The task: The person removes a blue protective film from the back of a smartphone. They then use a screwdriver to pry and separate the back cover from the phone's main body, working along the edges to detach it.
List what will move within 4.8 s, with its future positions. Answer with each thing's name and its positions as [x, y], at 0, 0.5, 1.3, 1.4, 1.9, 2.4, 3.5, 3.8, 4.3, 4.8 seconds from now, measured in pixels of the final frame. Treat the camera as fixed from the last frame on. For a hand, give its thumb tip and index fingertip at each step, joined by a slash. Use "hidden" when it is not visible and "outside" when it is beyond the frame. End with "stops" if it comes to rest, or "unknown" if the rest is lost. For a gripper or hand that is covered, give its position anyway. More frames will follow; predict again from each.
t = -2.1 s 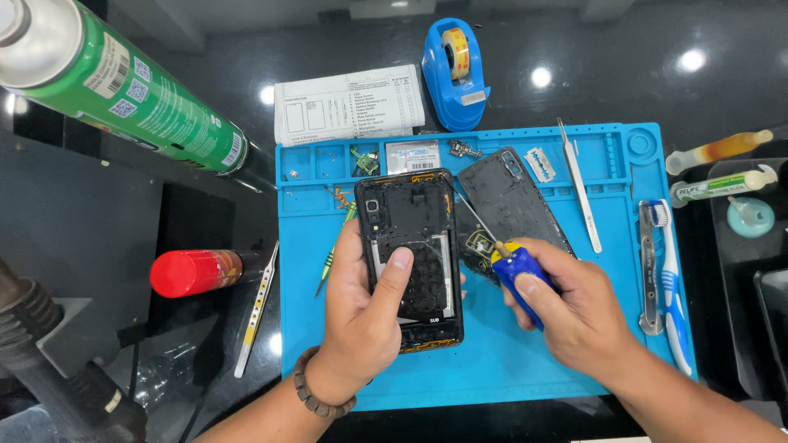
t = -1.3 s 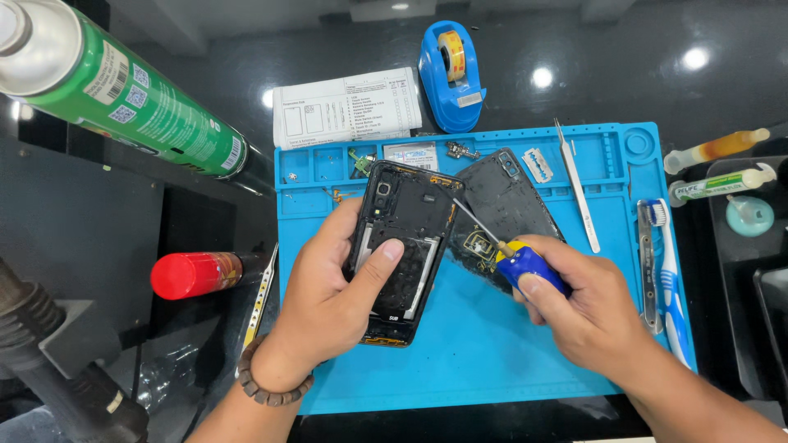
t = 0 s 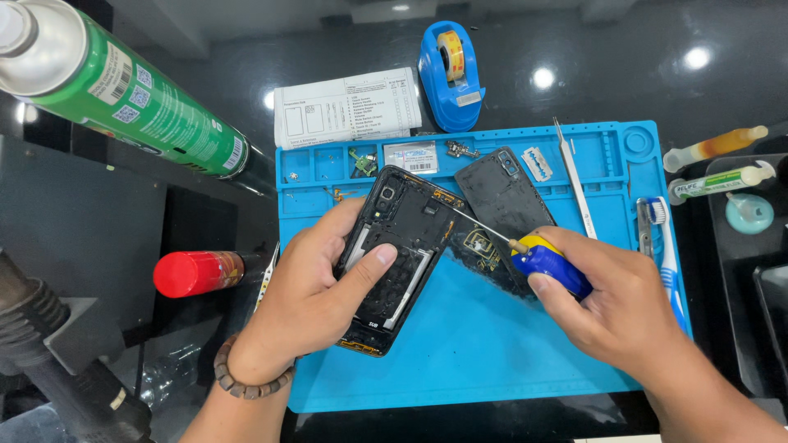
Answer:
black smartphone body with exposed internals: [394, 260] [396, 261] [405, 263] [405, 263] [407, 268] [410, 271] [416, 275] [416, 276] stops
left hand: [389, 246]/[399, 198] [388, 248]/[400, 202] [406, 253]/[417, 219] [406, 255]/[415, 218] [410, 258]/[423, 230] [413, 262]/[426, 234] [420, 266]/[432, 239] [421, 267]/[434, 243] [424, 268]/[434, 250] [425, 274]/[437, 252]

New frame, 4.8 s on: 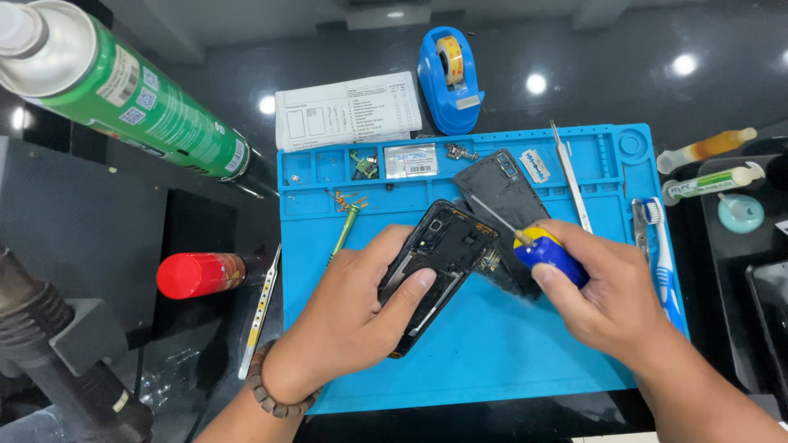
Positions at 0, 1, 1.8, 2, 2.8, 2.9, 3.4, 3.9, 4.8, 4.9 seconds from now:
black smartphone body with exposed internals: [425, 278] [426, 274] [422, 276] [421, 276] [419, 279] [420, 279] [420, 280] [422, 282] [461, 312] [461, 305]
left hand: [429, 272]/[441, 250] [429, 268]/[442, 243] [426, 268]/[436, 250] [425, 268]/[437, 247] [425, 271]/[439, 247] [427, 272]/[438, 251] [427, 271]/[429, 267] [426, 273]/[437, 260] [467, 316]/[477, 242] [446, 294]/[465, 224]
right hand: [540, 269]/[528, 234] [527, 279]/[518, 241] [528, 278]/[519, 244] [531, 280]/[526, 237] [534, 281]/[534, 235] [535, 281]/[537, 235] [536, 279]/[534, 237] [537, 277]/[533, 238] [520, 274]/[522, 234] [530, 266]/[530, 229]

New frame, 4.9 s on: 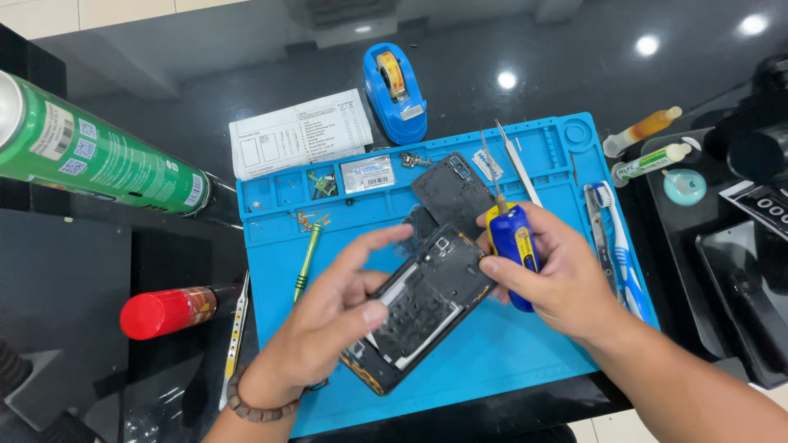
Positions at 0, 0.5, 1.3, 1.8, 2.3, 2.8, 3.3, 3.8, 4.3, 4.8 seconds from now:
black smartphone body with exposed internals: [417, 309] [392, 233] [269, 237] [253, 237] [255, 237] [263, 239] [271, 241] [279, 243] [280, 243] [286, 244]
blue and yellow electric screwdriver tool: [511, 244] [506, 257] [452, 307] [450, 308] [452, 308] [452, 308] stops
left hand: [387, 302]/[412, 230] [365, 267]/[355, 201] [254, 231]/[234, 199] [243, 237]/[219, 208] [249, 229]/[226, 204] [258, 226]/[240, 202] [265, 228]/[250, 203] [271, 227]/[257, 204] [268, 230]/[256, 205] [279, 229]/[264, 203]
right hand: [483, 263]/[481, 227] [466, 292]/[484, 237] [444, 324]/[423, 286] [442, 326]/[423, 289] [445, 325]/[427, 284] [445, 324]/[429, 281] [446, 323]/[430, 280] stops

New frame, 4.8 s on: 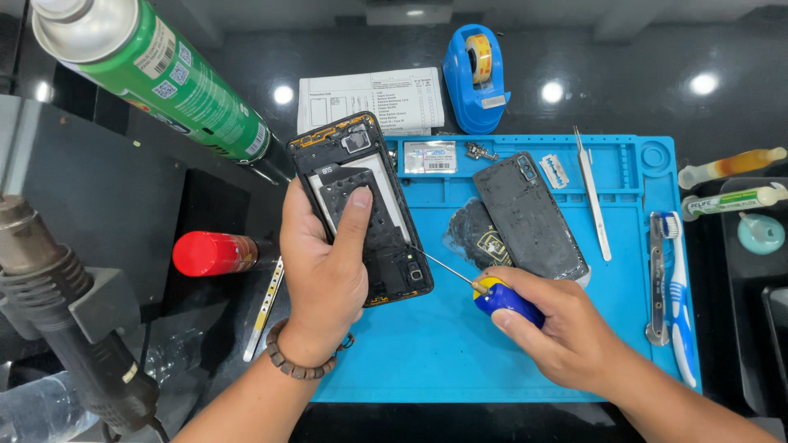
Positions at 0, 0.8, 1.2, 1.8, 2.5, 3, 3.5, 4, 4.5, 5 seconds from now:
black smartphone body with exposed internals: [361, 209] [366, 213] [370, 215] [383, 228] [394, 236] [398, 238] [405, 243] [409, 247] [415, 251] [418, 254]
blue and yellow electric screwdriver tool: [505, 302] [505, 300] [505, 299] [509, 295] [511, 290] [512, 287] [515, 284] [517, 281] [520, 279] [524, 273]
left hand: [359, 192]/[345, 163] [368, 197]/[352, 172] [370, 199]/[357, 176] [386, 212]/[374, 186] [397, 220]/[387, 192] [403, 223]/[389, 195] [407, 229]/[396, 203] [413, 232]/[401, 204] [421, 238]/[409, 207] [426, 239]/[414, 208]
right hand: [496, 315]/[481, 278] [495, 315]/[481, 274] [497, 312]/[481, 274] [500, 307]/[486, 273] [505, 302]/[490, 267] [507, 298]/[492, 263] [510, 294]/[494, 261] [513, 291]/[495, 261] [517, 286]/[501, 254] [519, 282]/[501, 250]

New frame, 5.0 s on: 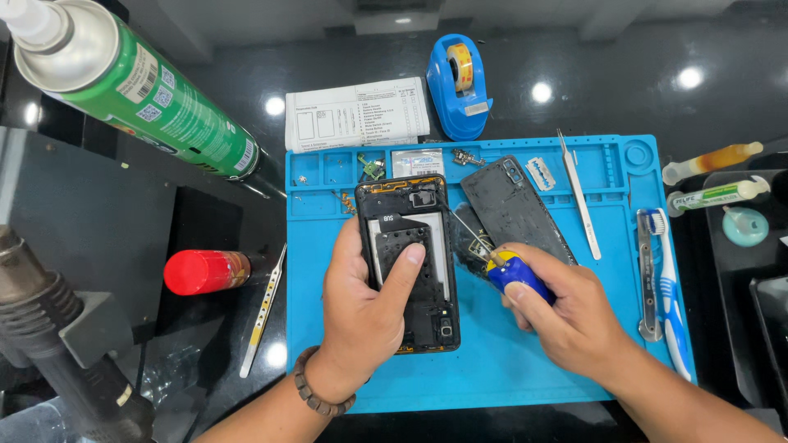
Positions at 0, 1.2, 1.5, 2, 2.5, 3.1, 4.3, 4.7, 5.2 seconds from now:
blue and yellow electric screwdriver tool: [515, 277] [523, 273] [523, 273] [520, 274] [525, 270] [529, 269] [527, 273] stops
left hand: [414, 248]/[401, 217] [423, 251]/[411, 217] [425, 253]/[413, 219] [428, 254]/[415, 216] [430, 254]/[417, 216] [428, 254]/[415, 214] [429, 254]/[421, 216] [431, 254]/[421, 224] [429, 253]/[422, 225]
right hand: [509, 286]/[491, 255] [517, 280]/[501, 249] [517, 280]/[502, 249] [513, 284]/[498, 253] [520, 277]/[502, 250] [522, 275]/[507, 248] [515, 284]/[506, 250] [515, 287]/[503, 250] [516, 288]/[501, 256]

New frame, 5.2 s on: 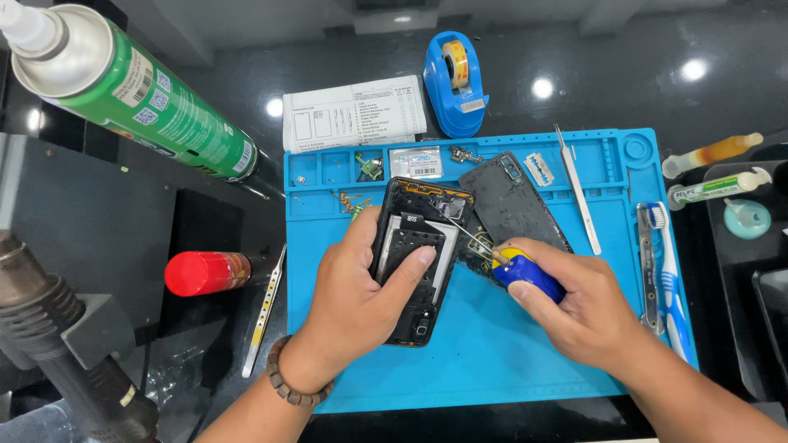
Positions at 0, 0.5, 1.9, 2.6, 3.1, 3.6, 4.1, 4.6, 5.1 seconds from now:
black smartphone body with exposed internals: [412, 262] [414, 261] [419, 266] [413, 263] [412, 263] [417, 265] [421, 272] [426, 275] [428, 278]
left hand: [425, 250]/[418, 223] [429, 251]/[422, 213] [432, 258]/[423, 220] [427, 251]/[420, 221] [425, 252]/[418, 222] [432, 253]/[425, 218] [437, 265]/[430, 229] [441, 271]/[436, 231] [446, 274]/[438, 235]
right hand: [514, 284]/[500, 253] [512, 286]/[499, 253] [516, 279]/[505, 243] [518, 276]/[508, 246] [523, 275]/[512, 243] [516, 281]/[504, 244] stops

